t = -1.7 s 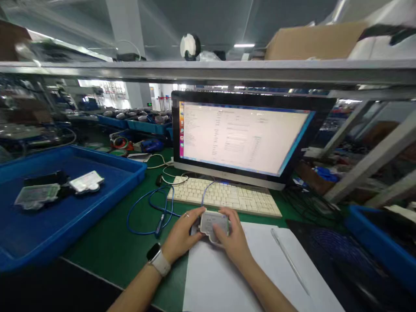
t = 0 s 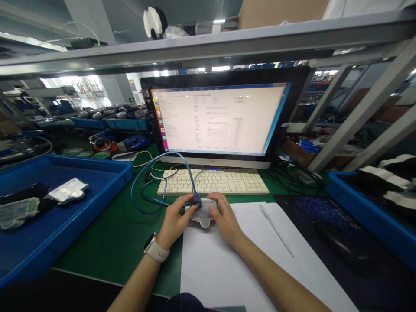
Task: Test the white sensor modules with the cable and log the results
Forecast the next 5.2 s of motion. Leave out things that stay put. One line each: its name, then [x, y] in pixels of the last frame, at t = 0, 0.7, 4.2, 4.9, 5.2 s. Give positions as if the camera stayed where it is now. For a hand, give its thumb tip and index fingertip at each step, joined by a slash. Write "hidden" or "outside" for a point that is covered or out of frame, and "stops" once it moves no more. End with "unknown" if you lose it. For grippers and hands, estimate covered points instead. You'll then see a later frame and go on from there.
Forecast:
blue cable: [158, 178] [157, 191] [144, 204] stops
white pen: [276, 230] [276, 230] [276, 230] [300, 207] [264, 206]
left hand: [195, 205]/[196, 197] [194, 210]/[198, 205] [171, 199]/[153, 188] [223, 240]/[231, 233] [243, 259]/[241, 242]
right hand: [211, 206]/[208, 199] [256, 202]/[251, 188] unknown

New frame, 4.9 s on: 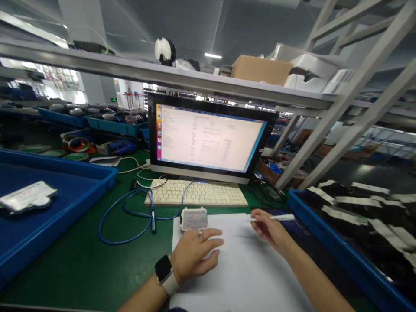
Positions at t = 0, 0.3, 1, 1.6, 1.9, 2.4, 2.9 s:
white pen: [276, 218] [249, 217] [235, 219] stops
left hand: [214, 250]/[221, 243] [228, 270]/[226, 254] [229, 271]/[222, 250] stops
right hand: [253, 216]/[254, 219] [227, 212]/[231, 222] [220, 220]/[228, 228] stops

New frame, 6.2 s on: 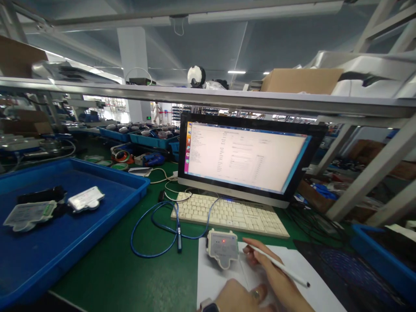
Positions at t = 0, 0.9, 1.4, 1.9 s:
white pen: [278, 264] [292, 269] stops
left hand: outside/[270, 309] outside/[269, 299] stops
right hand: [255, 249]/[244, 240] [265, 258]/[273, 271] stops

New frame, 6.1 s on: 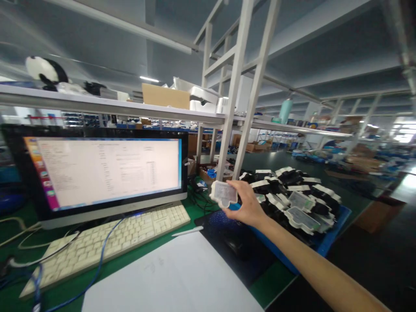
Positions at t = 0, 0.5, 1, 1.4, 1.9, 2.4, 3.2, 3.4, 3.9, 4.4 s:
white sensor module: [224, 194] [101, 291] [112, 285] [115, 285] [113, 285] stops
right hand: [228, 205]/[229, 182] [121, 301]/[101, 276] [117, 280]/[122, 264] [119, 280]/[122, 265] stops

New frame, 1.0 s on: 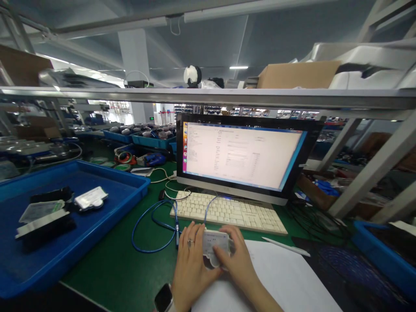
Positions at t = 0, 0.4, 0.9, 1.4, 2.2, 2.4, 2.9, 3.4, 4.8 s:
left hand: [214, 261]/[204, 228] [207, 253]/[204, 229] [208, 255]/[204, 230] [207, 254]/[204, 230] [207, 254]/[204, 231] [206, 254]/[203, 231] [209, 254]/[204, 231] [209, 254]/[204, 231] [211, 258]/[205, 230]

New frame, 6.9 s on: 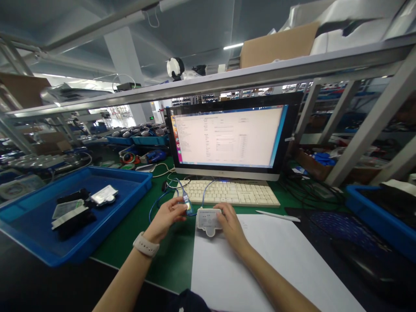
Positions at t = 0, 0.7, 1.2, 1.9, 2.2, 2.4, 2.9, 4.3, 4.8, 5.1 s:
blue cable: [167, 197] [171, 191] [171, 192] [165, 204] [165, 204] [166, 203] [166, 205] stops
black computer mouse: [359, 259] [359, 259] [359, 259] [359, 259] [359, 259] [368, 266] [354, 261] hidden hidden hidden
left hand: [189, 206]/[187, 200] [200, 214]/[199, 206] [201, 214]/[201, 207] [199, 218]/[202, 212] [201, 219]/[201, 209] [200, 218]/[201, 209] [200, 219]/[202, 210] stops
right hand: [218, 211]/[214, 211] [220, 210]/[214, 211] [220, 210]/[214, 211] [231, 207]/[226, 201] [337, 242]/[333, 228] [348, 256]/[343, 237] [342, 256]/[333, 236] unknown

